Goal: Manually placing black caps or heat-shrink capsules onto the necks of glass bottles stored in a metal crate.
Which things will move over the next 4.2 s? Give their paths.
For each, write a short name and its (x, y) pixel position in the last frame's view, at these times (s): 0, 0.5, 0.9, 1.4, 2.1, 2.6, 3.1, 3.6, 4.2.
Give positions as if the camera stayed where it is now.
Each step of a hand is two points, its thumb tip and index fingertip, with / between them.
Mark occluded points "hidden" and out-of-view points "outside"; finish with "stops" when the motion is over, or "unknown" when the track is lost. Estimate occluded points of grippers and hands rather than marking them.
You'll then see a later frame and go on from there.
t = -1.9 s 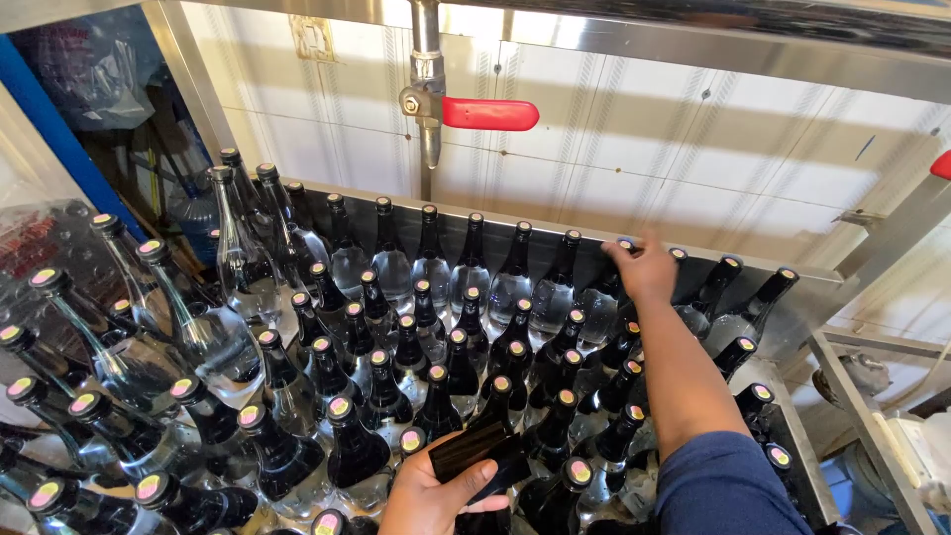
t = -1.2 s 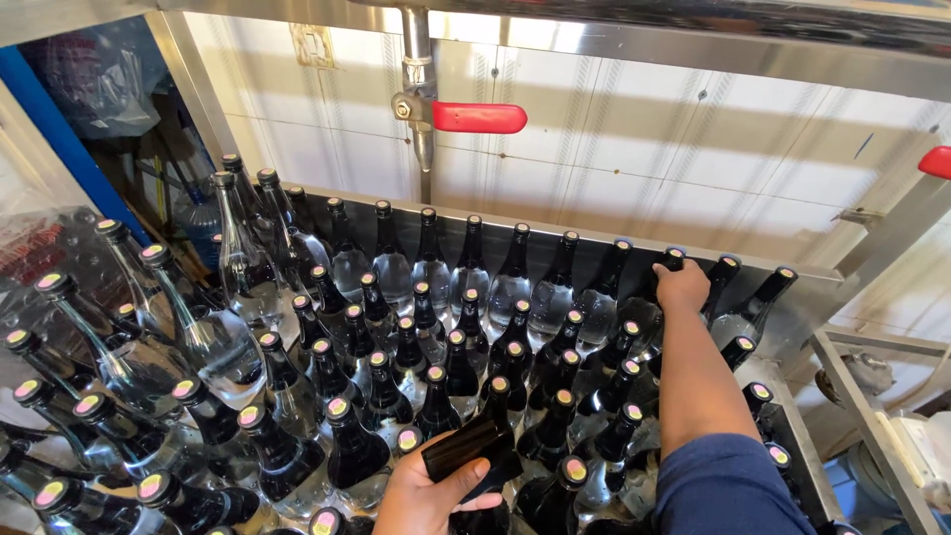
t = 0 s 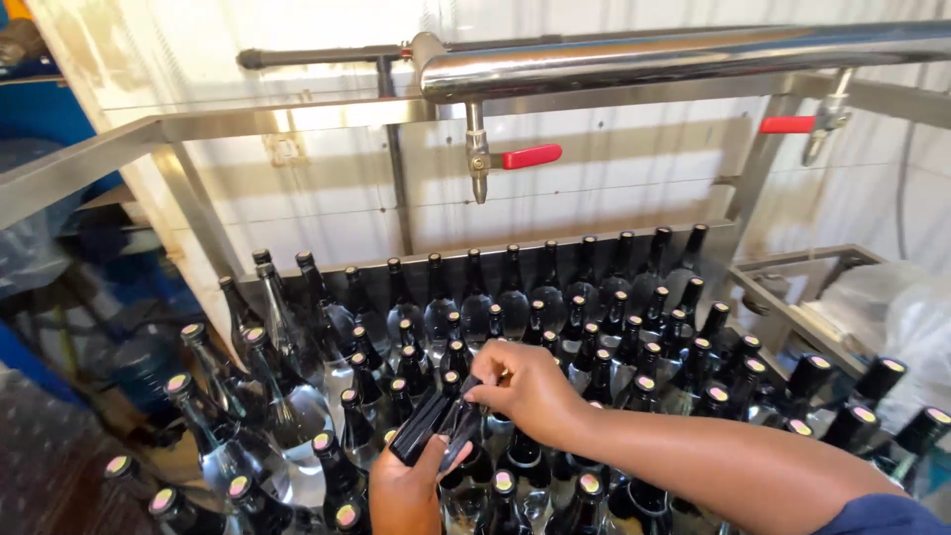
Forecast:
stack of black shrink capsules: (431, 427) (435, 417) (509, 443) (499, 444) (478, 442) (416, 430) (402, 418) (382, 429) (427, 442)
black shrink capsule: (465, 404) (511, 285) (522, 253) (515, 244) (514, 260) stops
black shrink capsule: hidden hidden hidden hidden hidden hidden (433, 392) (421, 385) (440, 258)
left hand: (440, 429)/(444, 423) (447, 422)/(441, 412) (514, 444)/(516, 427) (505, 441)/(498, 425) (488, 438)/(480, 422) (430, 410)/(429, 412) (420, 424)/(410, 458) (396, 421)/(393, 417) (433, 437)/(423, 433)
right hand: (468, 388)/(494, 387) (534, 276)/(521, 274) (533, 248)/(529, 244) (507, 255)/(519, 228) (504, 267)/(523, 243) (483, 222)/(497, 225) (425, 369)/(429, 384) (435, 368)/(436, 387) (455, 249)/(461, 254)

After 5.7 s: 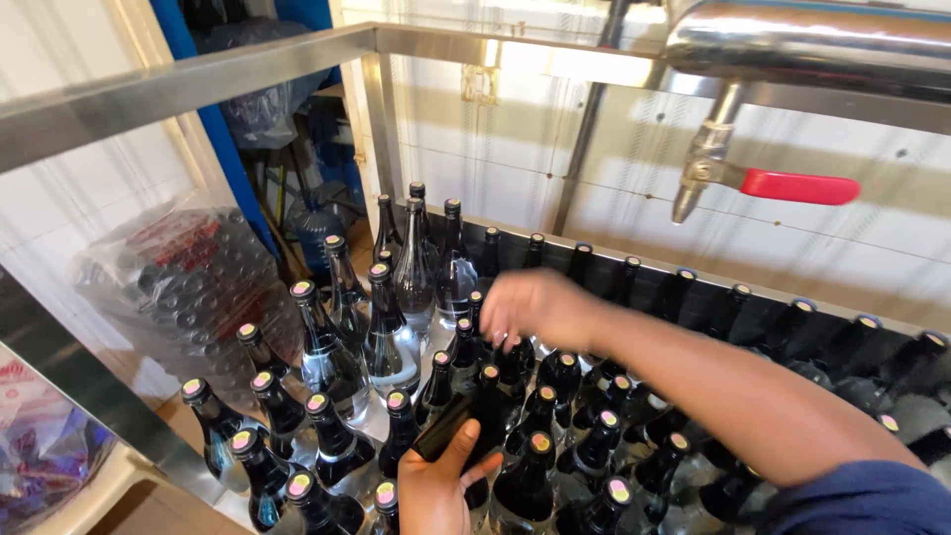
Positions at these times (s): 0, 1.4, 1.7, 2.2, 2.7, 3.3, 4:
black shrink capsule: hidden (642, 261) (632, 258) (634, 253) (631, 254) (626, 272) hidden
left hand: (472, 420)/(474, 420) (472, 427)/(466, 415) (469, 428)/(466, 418) (468, 429)/(464, 424) (467, 429)/(464, 424) (467, 429)/(463, 421) (455, 419)/(452, 414)
right hand: (496, 321)/(486, 324) (667, 255)/(655, 267) (645, 246)/(637, 253) (617, 267)/(656, 234) (616, 260)/(633, 248) (611, 280)/(627, 277) (619, 274)/(623, 258)

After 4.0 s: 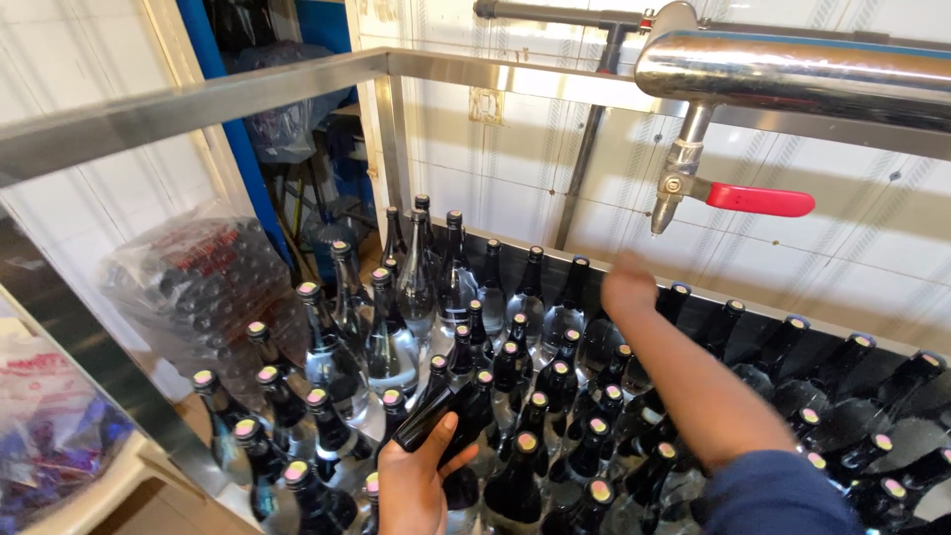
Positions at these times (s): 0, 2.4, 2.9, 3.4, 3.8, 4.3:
stack of black shrink capsules: (441, 421) hidden hidden (346, 421) (295, 368) (305, 374)
black shrink capsule: hidden (530, 246) (528, 261) (528, 263) (518, 263) (506, 264)
right hand: (618, 285)/(622, 270) (520, 254)/(551, 239) (516, 269)/(539, 265) (514, 278)/(539, 281) (398, 240)/(392, 242) (317, 356)/(309, 342)

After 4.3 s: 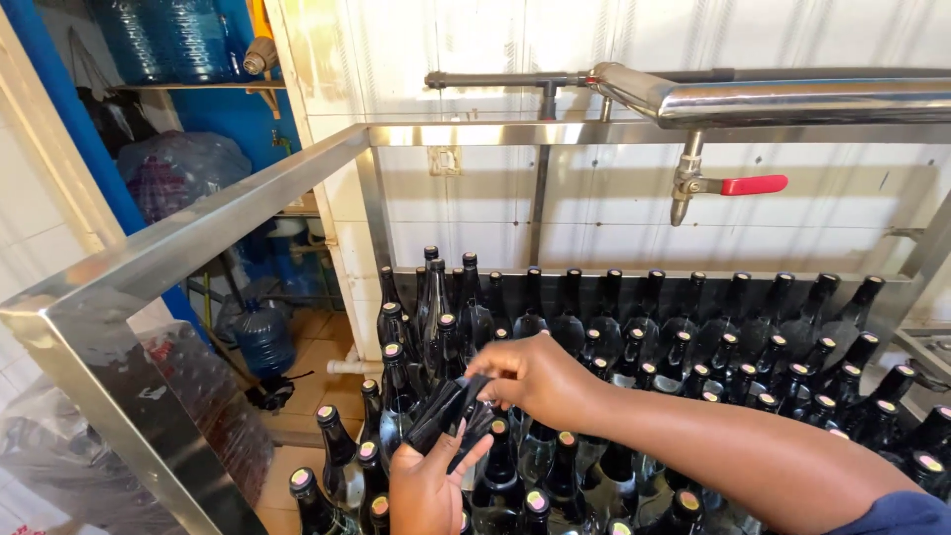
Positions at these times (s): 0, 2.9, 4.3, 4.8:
stack of black shrink capsules: (446, 418) (462, 461) outside (453, 457)
black shrink capsule: (473, 394) (489, 294) stops
black shrink capsule: hidden hidden outside (520, 378)
left hand: (452, 420)/(461, 404) (473, 454)/(475, 443) outside/(502, 516) (454, 453)/(454, 451)
right hand: (479, 387)/(463, 378) (483, 305)/(504, 283) outside (531, 371)/(551, 370)

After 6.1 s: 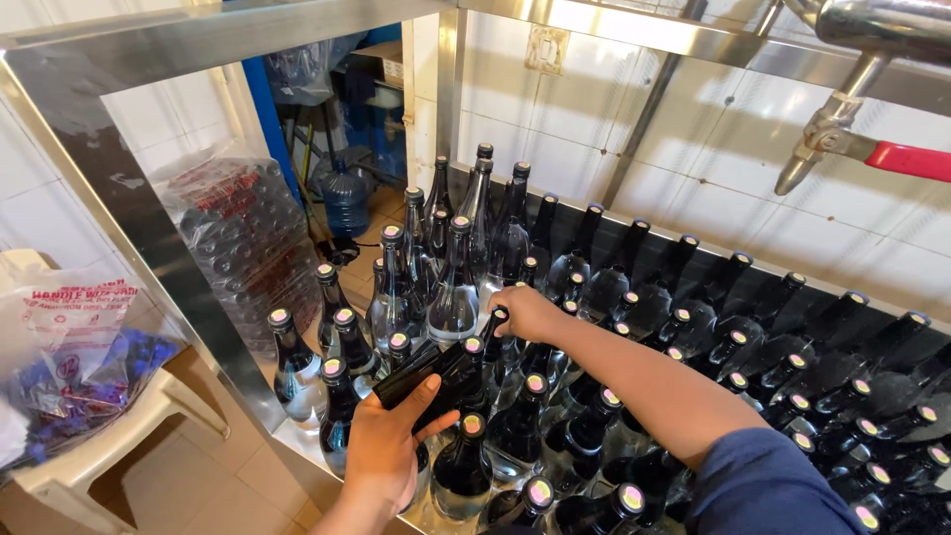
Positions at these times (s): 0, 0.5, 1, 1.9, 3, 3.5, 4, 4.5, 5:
stack of black shrink capsules: (428, 377) (424, 374) (434, 361) (427, 371) (408, 377) (409, 380) (405, 381) (403, 372) (403, 371)
black shrink capsule: hidden hidden (482, 358) (490, 340) (507, 289) (514, 288) (525, 289) stops
left hand: (431, 378)/(436, 377) (428, 373)/(432, 383) (444, 373)/(454, 374) (435, 372)/(439, 378) (417, 376)/(420, 370) (417, 379)/(423, 372) (414, 377)/(419, 374) (413, 373)/(418, 359) (416, 375)/(420, 371)
right hand: (495, 337)/(488, 314) (476, 292)/(472, 297) (477, 333)/(480, 332) (516, 302)/(494, 304) (517, 307)/(500, 284) (511, 306)/(518, 274) (511, 296)/(522, 264) (444, 342)/(451, 358) (458, 348)/(448, 358)

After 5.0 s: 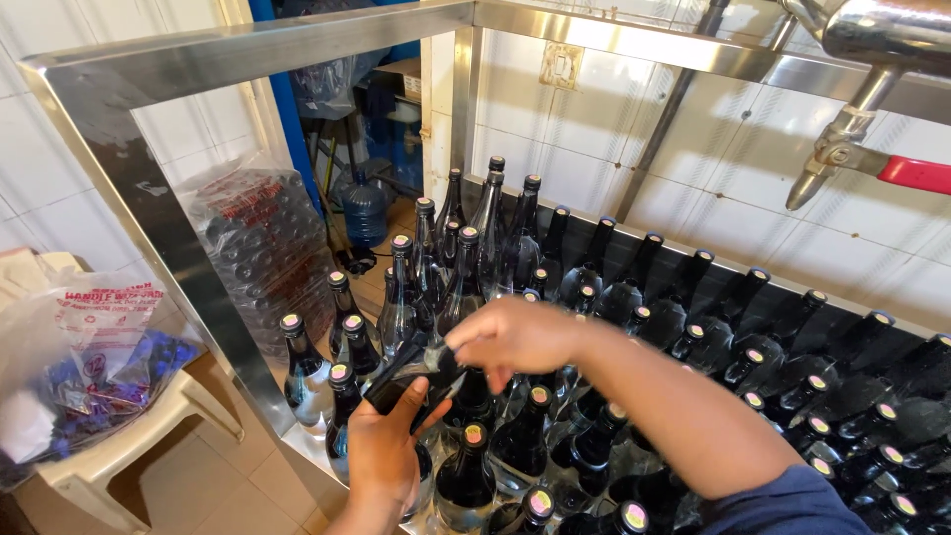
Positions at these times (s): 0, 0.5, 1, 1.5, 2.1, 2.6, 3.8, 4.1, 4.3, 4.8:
stack of black shrink capsules: (407, 377) (414, 383) (416, 389) (418, 394) (413, 394) (412, 394) (470, 370) (479, 375) (469, 376) (465, 377)
black shrink capsule: (440, 361) (550, 271) (535, 253) (536, 266) (538, 279) (539, 279) (590, 296) (590, 296) (590, 296) hidden
black shrink capsule: hidden hidden hidden hidden hidden hidden (506, 358) (535, 363) (580, 332) (560, 331)
left hand: (419, 382)/(424, 378) (424, 381)/(430, 375) (427, 384)/(432, 380) (429, 387)/(435, 379) (424, 388)/(431, 377) (424, 388)/(430, 381) (479, 381)/(489, 393) (486, 377)/(494, 362) (477, 378)/(482, 369) (472, 381)/(476, 378)
right hand: (460, 356)/(450, 365) (573, 269)/(579, 268) (523, 263)/(539, 235) (525, 280)/(548, 241) (537, 289)/(543, 269) (533, 286)/(539, 274) (515, 347)/(522, 352) (566, 343)/(540, 343) (595, 320)/(609, 336) (556, 312)/(556, 307)

